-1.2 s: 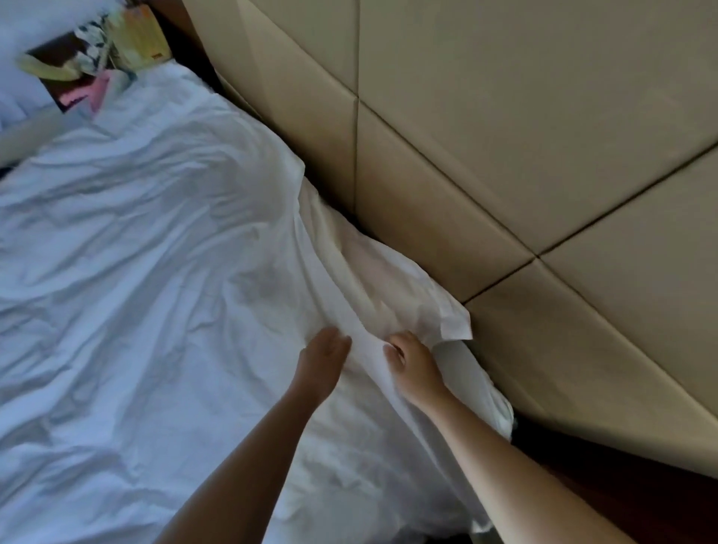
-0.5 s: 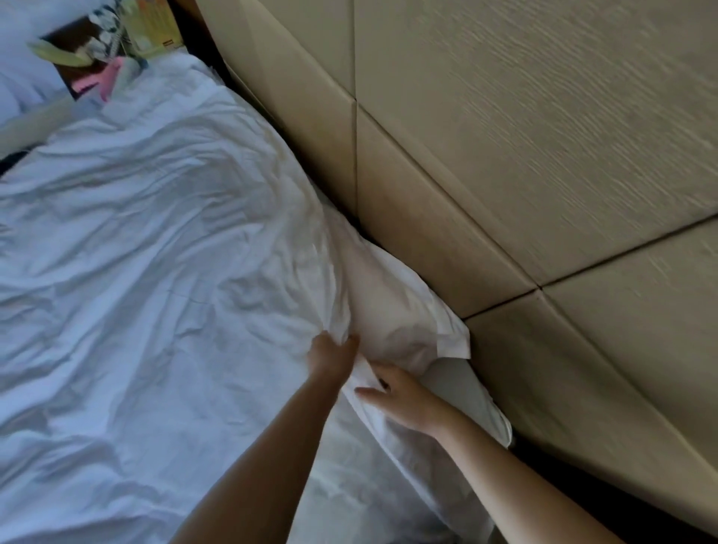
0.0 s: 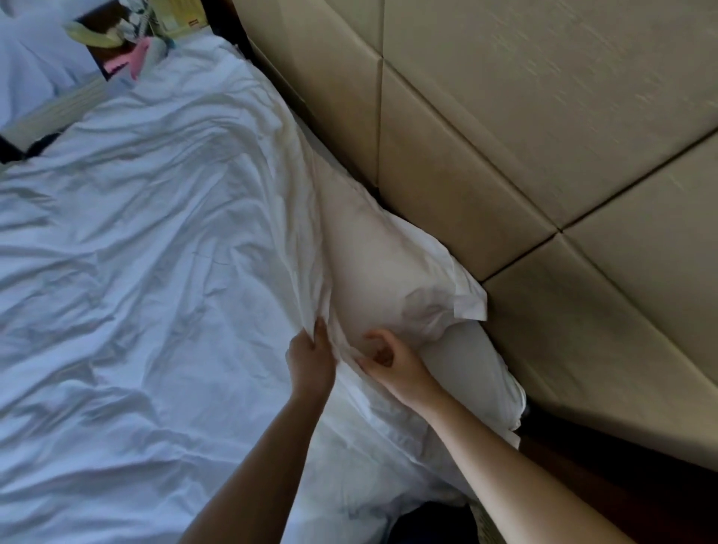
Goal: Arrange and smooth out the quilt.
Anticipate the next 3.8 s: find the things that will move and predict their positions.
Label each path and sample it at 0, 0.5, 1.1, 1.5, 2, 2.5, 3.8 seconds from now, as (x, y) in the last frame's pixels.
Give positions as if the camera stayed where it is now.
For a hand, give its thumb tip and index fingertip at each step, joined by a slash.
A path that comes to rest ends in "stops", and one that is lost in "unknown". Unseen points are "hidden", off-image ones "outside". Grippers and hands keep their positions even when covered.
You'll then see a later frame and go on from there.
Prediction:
white quilt: (174, 308) (167, 328) (223, 321) (252, 307) (300, 305) (308, 293) (255, 286)
left hand: (315, 317)/(330, 345) (301, 332)/(315, 362) (404, 295)/(402, 320) (421, 297)/(413, 294) (450, 268)/(454, 284) (471, 353)/(475, 317) (348, 273)/(342, 258)
right hand: (353, 355)/(359, 338) (362, 362)/(363, 385) (447, 348)/(442, 355) (409, 419)/(459, 367) (541, 375)/(546, 384) (493, 403)/(526, 393) (417, 291)/(411, 286)

